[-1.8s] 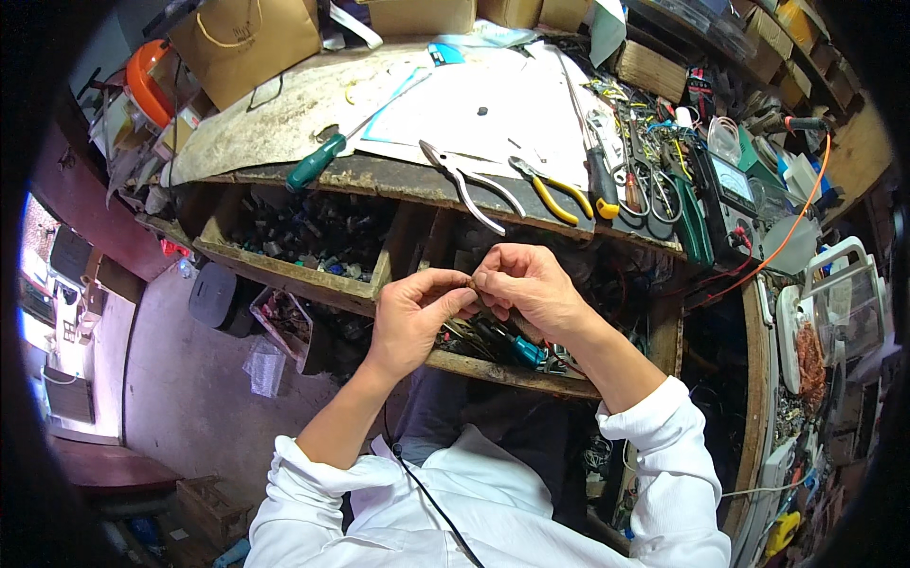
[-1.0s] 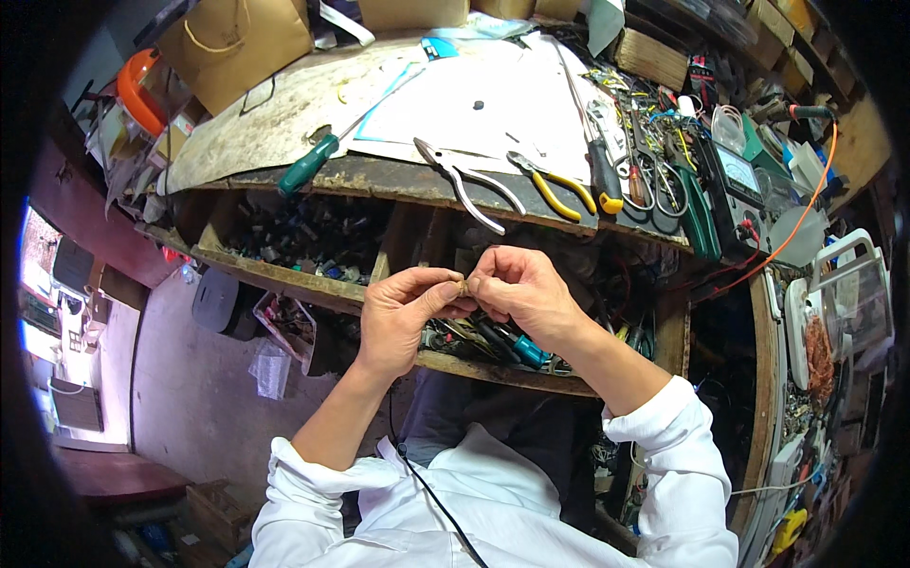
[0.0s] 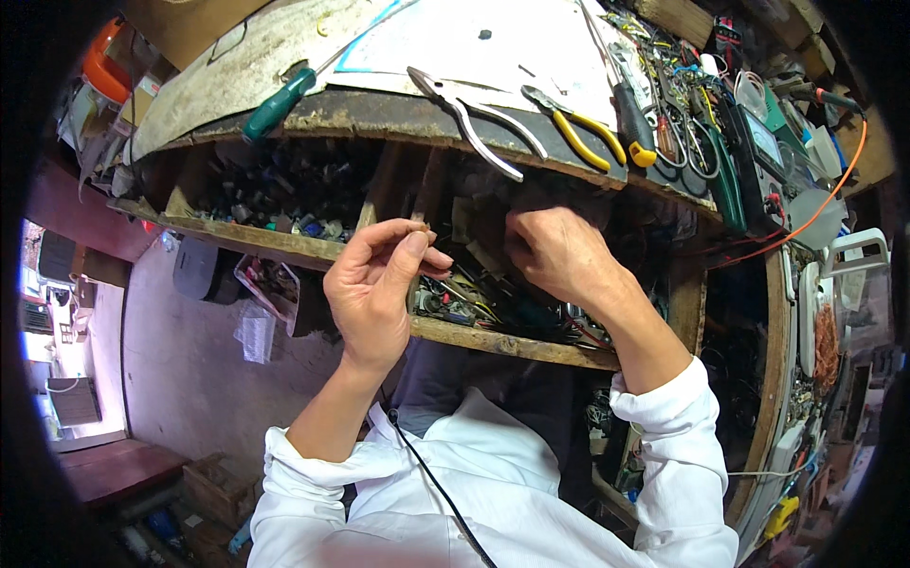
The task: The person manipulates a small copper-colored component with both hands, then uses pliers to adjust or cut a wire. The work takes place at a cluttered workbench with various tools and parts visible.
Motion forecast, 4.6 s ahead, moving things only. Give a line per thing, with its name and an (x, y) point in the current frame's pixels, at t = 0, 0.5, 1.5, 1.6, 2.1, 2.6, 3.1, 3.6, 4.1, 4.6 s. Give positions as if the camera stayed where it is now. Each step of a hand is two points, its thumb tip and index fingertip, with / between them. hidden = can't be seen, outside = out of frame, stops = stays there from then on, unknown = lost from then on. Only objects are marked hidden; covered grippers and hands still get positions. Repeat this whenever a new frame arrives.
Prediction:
small copper and green component: (429, 236) (428, 244) (408, 246) (409, 244) (415, 246) (442, 277) (407, 326) stops
thin metal scraping blade: hidden hidden hidden hidden hidden hidden hidden (473, 275) (423, 315) (418, 323)
left hand: (413, 239)/(417, 223) (407, 247)/(411, 231) (392, 245)/(399, 228) (391, 244)/(400, 227) (401, 246)/(404, 229) (434, 287)/(431, 274) (405, 333)/(399, 325) (405, 323)/(399, 319) (403, 327)/(398, 322) (406, 331)/(401, 323)
right hand: (522, 250)/(525, 243) (516, 319)/(519, 320) (597, 263)/(596, 253) (595, 270)/(594, 260) (512, 325)/(523, 328) (517, 310)/(511, 302) (530, 299)/(529, 285) (495, 303)/(485, 267) (450, 332)/(431, 322) (447, 339)/(433, 326)

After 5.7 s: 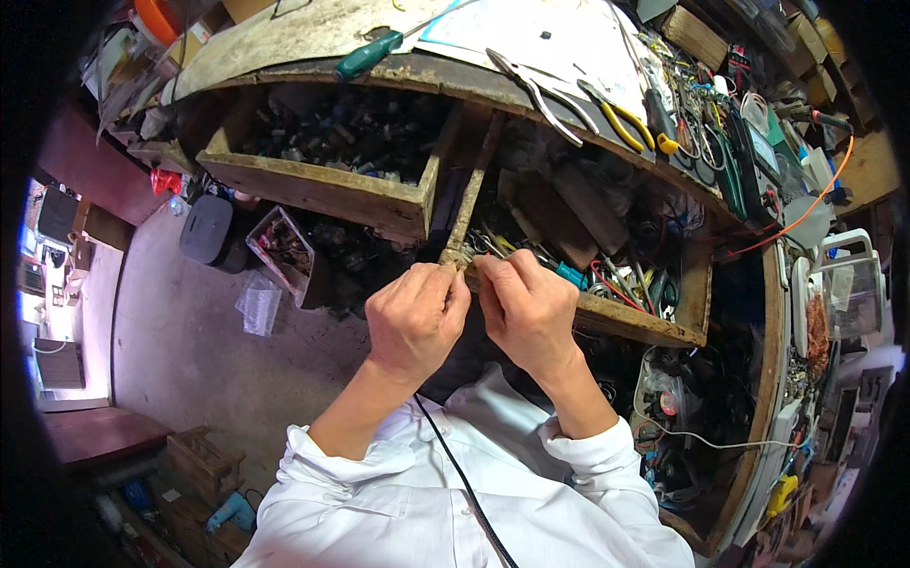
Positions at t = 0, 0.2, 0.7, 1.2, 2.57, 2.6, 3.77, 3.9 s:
thin metal scraping blade: (471, 263) (472, 271) (466, 267) (466, 268) (478, 281) (477, 282) (462, 266) (461, 269)
right hand: (486, 287)/(483, 264) (489, 295)/(483, 273) (483, 298)/(477, 274) (481, 297)/(473, 275) (487, 300)/(493, 279) (485, 298)/(490, 278) (479, 302)/(472, 270) (477, 300)/(475, 270)

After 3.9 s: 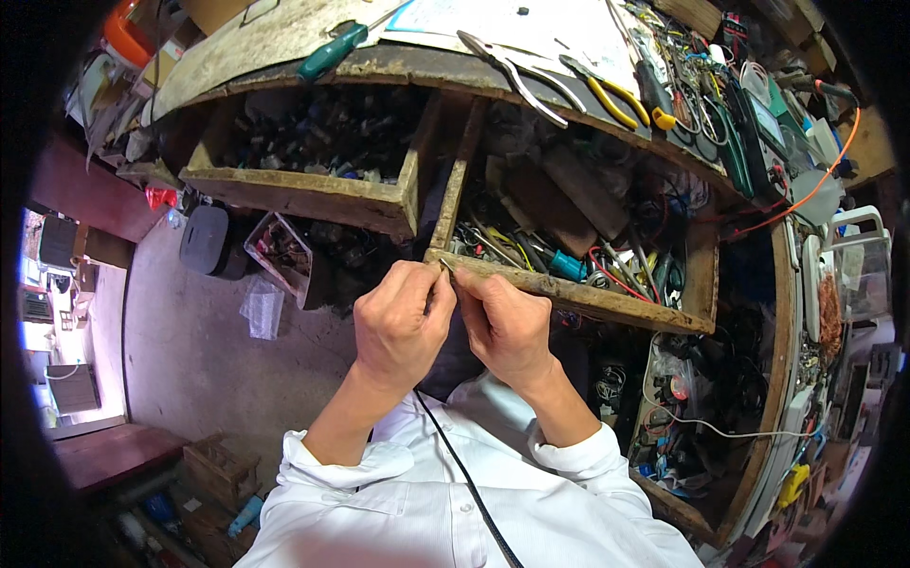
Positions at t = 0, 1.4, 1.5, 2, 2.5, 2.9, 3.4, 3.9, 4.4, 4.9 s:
small copper and green component: (444, 266) (440, 265) (441, 265) (441, 262) (442, 264) (442, 265) (443, 263) (439, 262) (441, 264) (427, 288)
thin metal scraping blade: (448, 266) (446, 266) (446, 265) (449, 265) (448, 264) (448, 265) (450, 266) (447, 263) (446, 263) (467, 265)
left hand: (440, 276)/(437, 272) (440, 274)/(435, 271) (440, 273)/(435, 271) (441, 271)/(434, 271) (439, 273)/(434, 271) (440, 274)/(435, 271) (440, 273)/(434, 271) (441, 273)/(434, 269) (438, 272)/(433, 267) (406, 275)/(426, 279)

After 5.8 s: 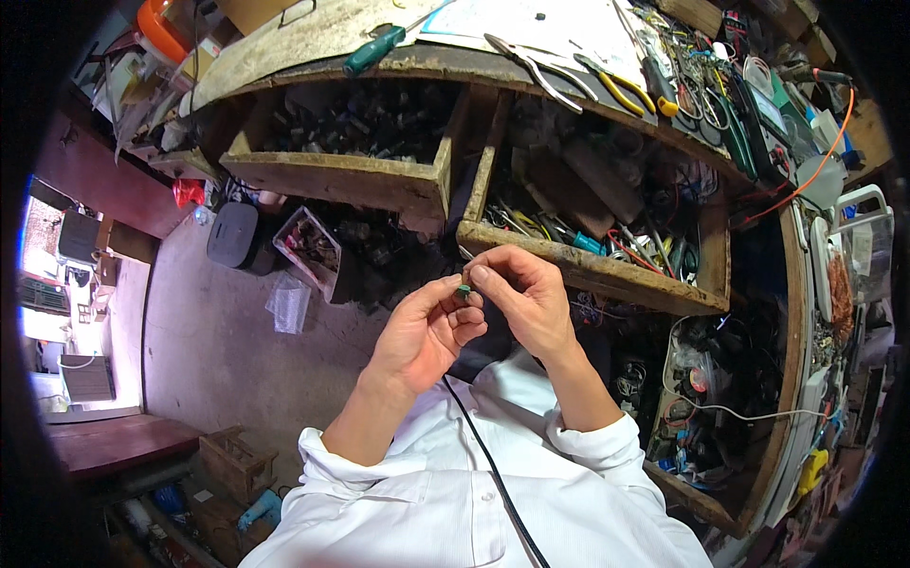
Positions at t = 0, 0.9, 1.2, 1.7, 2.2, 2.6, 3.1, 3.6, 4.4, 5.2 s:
small copper and green component: (464, 288) (474, 246) (474, 237) (475, 237) (475, 239) (473, 236) (478, 259) (483, 263) (468, 241) (468, 242)
thin metal scraping blade: (466, 254) (493, 251) (492, 240) (485, 239) (486, 245) (484, 237) (490, 252) (488, 254) (486, 236) (479, 237)
left hand: (442, 278)/(462, 280) (468, 258)/(466, 244) (472, 250)/(468, 236) (473, 252)/(471, 241) (476, 251)/(469, 249) (469, 247)/(467, 238) (466, 251)/(484, 254) (479, 265)/(479, 253) (472, 247)/(467, 229) (473, 246)/(468, 233)
right hand: (475, 272)/(470, 268) (511, 266)/(510, 244) (512, 264)/(505, 240) (507, 266)/(498, 243) (508, 267)/(498, 246) (502, 256)/(503, 235) (503, 262)/(507, 250) (500, 264)/(505, 259) (503, 261)/(500, 239) (498, 264)/(490, 246)

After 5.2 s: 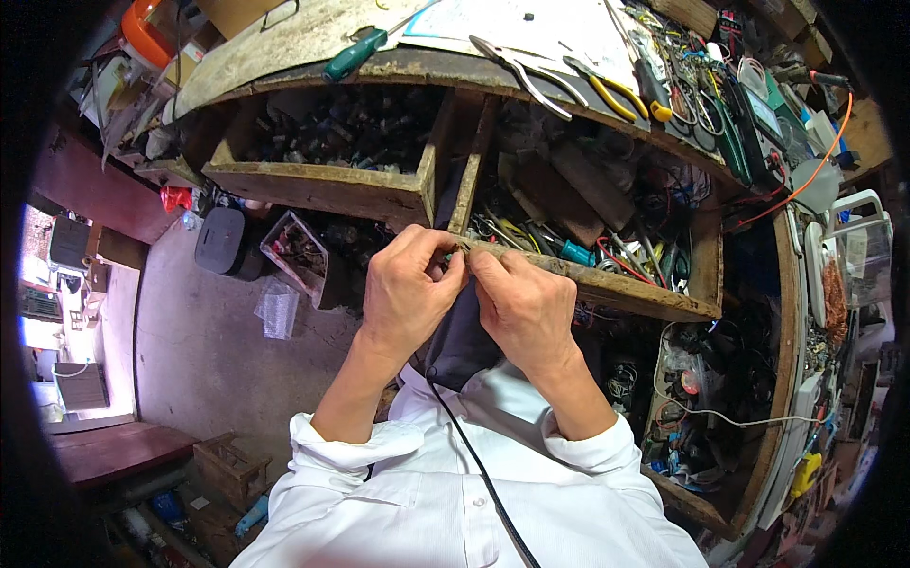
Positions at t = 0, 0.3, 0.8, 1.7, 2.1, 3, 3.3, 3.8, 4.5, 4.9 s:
right hand: (485, 275)/(477, 257) (483, 267)/(482, 253) (489, 269)/(484, 254) (488, 265)/(499, 259) (489, 268)/(494, 261) (486, 277)/(487, 274) (489, 276)/(492, 275) (487, 275)/(492, 275) (489, 271)/(497, 268) (486, 275)/(495, 277)

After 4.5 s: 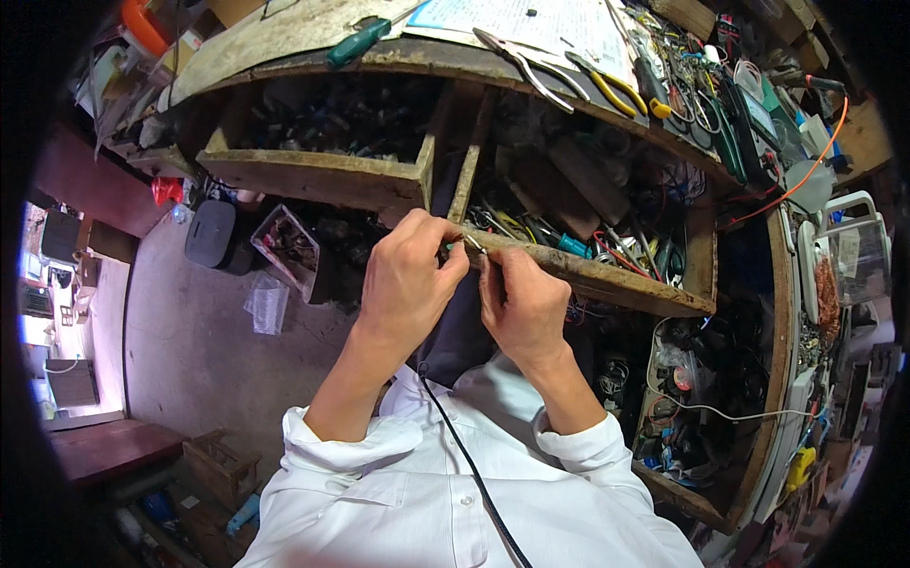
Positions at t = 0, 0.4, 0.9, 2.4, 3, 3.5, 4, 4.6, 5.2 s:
small copper and green component: (454, 243) (453, 244) (453, 244) (521, 168) (525, 171) (525, 176) (523, 179) (521, 172) (530, 184)
yellow-handled cutting pliers: (606, 82) (606, 82) (606, 82) (590, 77) (599, 179) (562, 201) (553, 197) (559, 210) (567, 212)
left hand: (457, 247)/(451, 235) (453, 245)/(449, 232) (457, 250)/(450, 237) (523, 176)/(519, 164) (526, 179)/(520, 163) (527, 185)/(523, 154) (523, 189)/(518, 154) (522, 184)/(518, 159) (526, 194)/(525, 173)
right hand: (486, 263)/(494, 260) (483, 267)/(492, 269) (480, 266)/(486, 262) (596, 89)/(609, 84) (582, 179)/(610, 189) (569, 211)/(578, 203) (563, 217)/(569, 207) (550, 223)/(571, 218) (544, 230)/(564, 234)

